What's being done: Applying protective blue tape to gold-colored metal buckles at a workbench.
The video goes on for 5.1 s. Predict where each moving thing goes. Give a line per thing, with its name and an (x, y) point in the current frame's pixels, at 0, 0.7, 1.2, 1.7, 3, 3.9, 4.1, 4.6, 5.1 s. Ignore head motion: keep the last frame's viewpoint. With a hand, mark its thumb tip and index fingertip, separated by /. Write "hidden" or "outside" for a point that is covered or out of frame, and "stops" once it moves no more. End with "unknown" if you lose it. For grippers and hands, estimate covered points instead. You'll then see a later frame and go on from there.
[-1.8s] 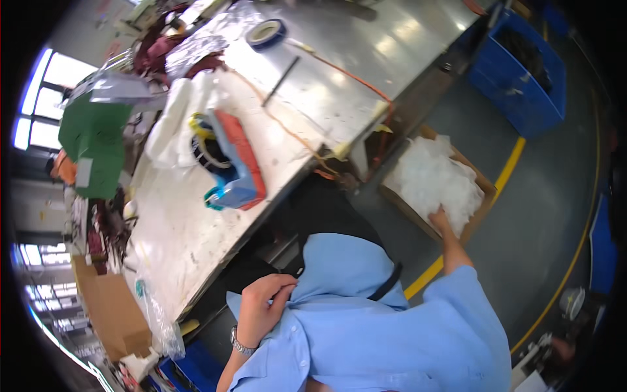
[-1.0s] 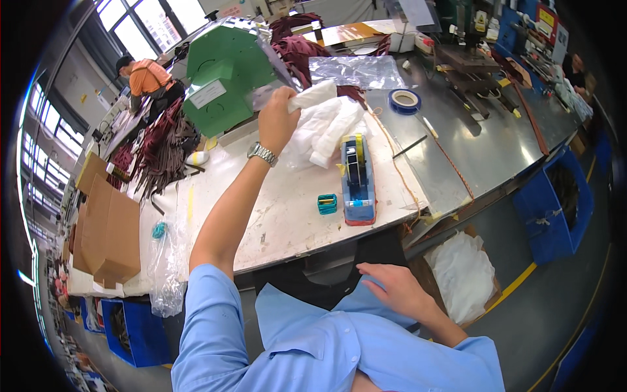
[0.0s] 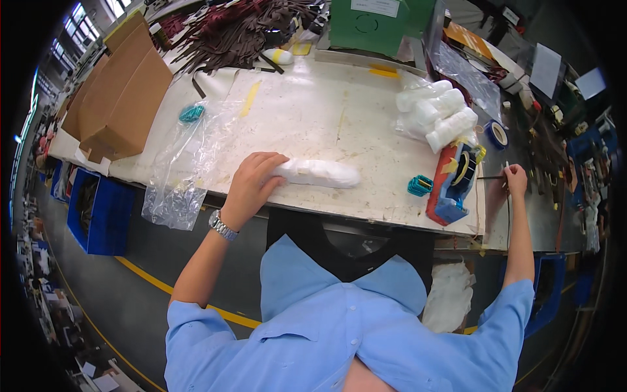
white-handled corded cutting tool: (506, 169) (423, 219) (348, 183) (339, 196) (322, 183) (359, 228) (459, 251) (523, 166) (511, 174)
left hand: (282, 180)/(284, 162) (291, 186)/(292, 184) (302, 186)/(299, 182) (319, 182)/(306, 182) (305, 186)/(299, 183) (304, 184)/(302, 184) (306, 186)/(304, 185) (300, 196)/(302, 192) (306, 201)/(308, 190)
right hand: (506, 165)/(508, 170) (423, 228)/(417, 222) (341, 192)/(346, 187) (327, 202)/(330, 197) (321, 188)/(328, 191) (357, 232)/(359, 232) (462, 249)/(458, 250) (522, 162)/(522, 160) (403, 191)/(401, 166)

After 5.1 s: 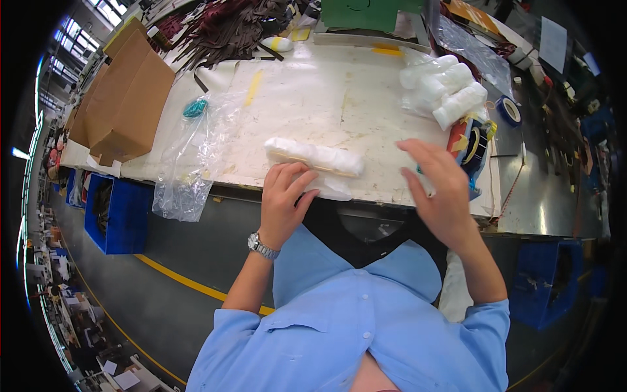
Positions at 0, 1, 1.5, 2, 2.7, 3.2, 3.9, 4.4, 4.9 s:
white tissue paper wrapper: (315, 160) (314, 150) (325, 150) (328, 148) (324, 139) (325, 136) (328, 137) (324, 135) (321, 151)
batch of gold buckles: hidden hidden hidden (331, 119) (323, 111) (325, 110) (330, 110) (324, 110) (321, 127)
left hand: (312, 187)/(312, 176) (297, 179)/(297, 175) (304, 111)/(304, 107) (313, 105)/(315, 103) (290, 89)/(300, 82) (278, 90)/(273, 91) (294, 98)/(267, 81) (277, 103)/(270, 92) (270, 123)/(262, 102)
right hand: (409, 172)/(404, 146) (342, 146)/(344, 119) (347, 113)/(359, 106) (350, 111)/(352, 102) (346, 89)/(345, 83) (386, 104)/(383, 102) (376, 133)/(376, 96) (358, 132)/(363, 127) (366, 164)/(359, 159)

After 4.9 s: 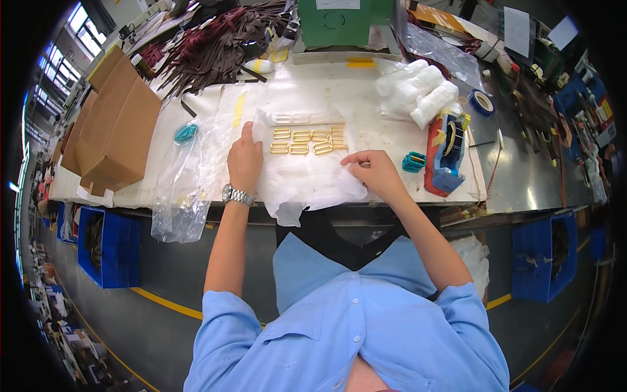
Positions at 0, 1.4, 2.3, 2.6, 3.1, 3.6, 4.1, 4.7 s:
white tissue paper wrapper: (309, 164) (309, 199) (307, 176) (309, 172) (308, 172) (308, 163) (309, 156) (312, 150)
batch of gold buckles: (307, 141) (310, 176) (309, 168) (311, 166) (309, 164) (308, 159) (311, 154) (310, 151)
left hand: (257, 143)/(247, 123) (270, 177)/(274, 168) (266, 139)/(269, 134) (274, 130)/(276, 123) (271, 131)/(272, 129) (272, 112)/(277, 109) (275, 113)/(273, 111) (274, 102)/(279, 95)
right hand: (353, 170)/(345, 167) (379, 235)/(371, 227) (343, 136)/(344, 135) (340, 124)/(339, 120) (342, 128)/(341, 128) (344, 120)/(341, 119) (352, 108)/(350, 106) (351, 134)/(346, 120)

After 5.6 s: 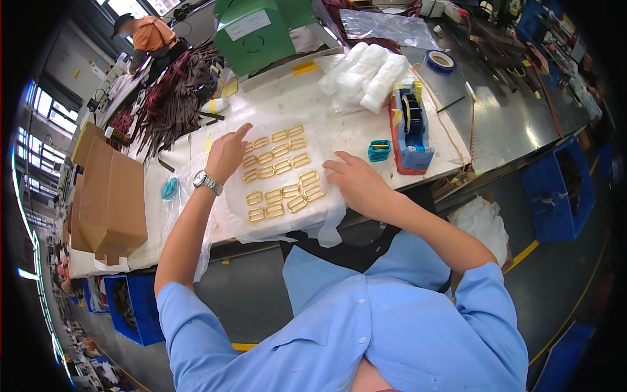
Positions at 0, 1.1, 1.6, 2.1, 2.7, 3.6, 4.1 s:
strip of blue tape: hidden hidden hidden hidden (412, 144) (410, 185) (402, 189)
left hand: (244, 145)/(250, 129) (230, 161)/(232, 143) (225, 150)/(227, 137) (281, 191)/(281, 186) (410, 130)/(405, 123) (408, 103)/(403, 97) (374, 113)/(369, 99)
right hand: (347, 186)/(331, 177) (344, 206)/(333, 186) (341, 210)/(329, 187) (364, 218)/(349, 198) (419, 141)/(413, 151) (408, 225)/(406, 233) (405, 221)/(398, 223)

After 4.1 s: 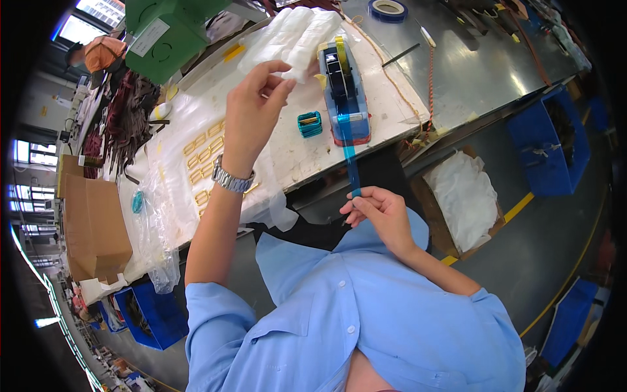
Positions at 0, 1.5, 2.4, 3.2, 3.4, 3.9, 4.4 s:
gold metal buckle: hidden (349, 200) (349, 196) (356, 192) (353, 187) (352, 183) (350, 177)
strip of blue tape: (351, 162) (348, 162) (348, 162) (351, 153) (349, 150) stops
left hand: (294, 85)/(288, 69) (348, 206)/(350, 203) (346, 196)/(351, 194) (354, 187)/(361, 192) (349, 184)/(354, 192) (349, 183)/(354, 189) (343, 189)/(343, 183)
right hand: (357, 198)/(351, 200) (356, 210)/(346, 198) (364, 199)/(346, 197) (369, 195)/(352, 195) (366, 205)/(350, 196) (352, 199)/(351, 164) (348, 194)/(344, 168)

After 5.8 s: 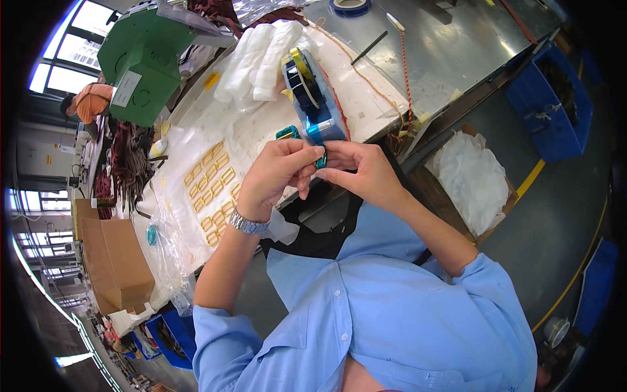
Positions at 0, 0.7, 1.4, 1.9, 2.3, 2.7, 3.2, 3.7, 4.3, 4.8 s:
gold metal buckle: (320, 158) (320, 158) (344, 193) (339, 201) (340, 207) (284, 135) (284, 135) hidden hidden (283, 136)
strip of blue tape: (316, 140) (317, 142) (349, 184) (341, 196) (341, 211) (284, 132) (284, 131) hidden hidden (282, 132)
strip of blue tape: hidden hidden hidden hidden hidden hidden hidden (315, 109) (339, 154) (343, 163)
left hand: (321, 149)/(312, 166) (317, 176)/(318, 152) (341, 205)/(339, 184) (334, 212)/(334, 189) (334, 214)/(335, 192) (282, 144)/(276, 128) (283, 142)/(280, 122) (306, 109)/(302, 85) (297, 101)/(297, 86) (297, 181)/(301, 173)
right hand: (321, 173)/(314, 151) (315, 168)/(311, 158) (355, 180)/(345, 189) (352, 180)/(341, 195) (342, 196)/(338, 205) (336, 198)/(328, 199) (363, 150)/(352, 150) (314, 113)/(317, 115) (349, 184)/(349, 191) (350, 188)/(350, 193)

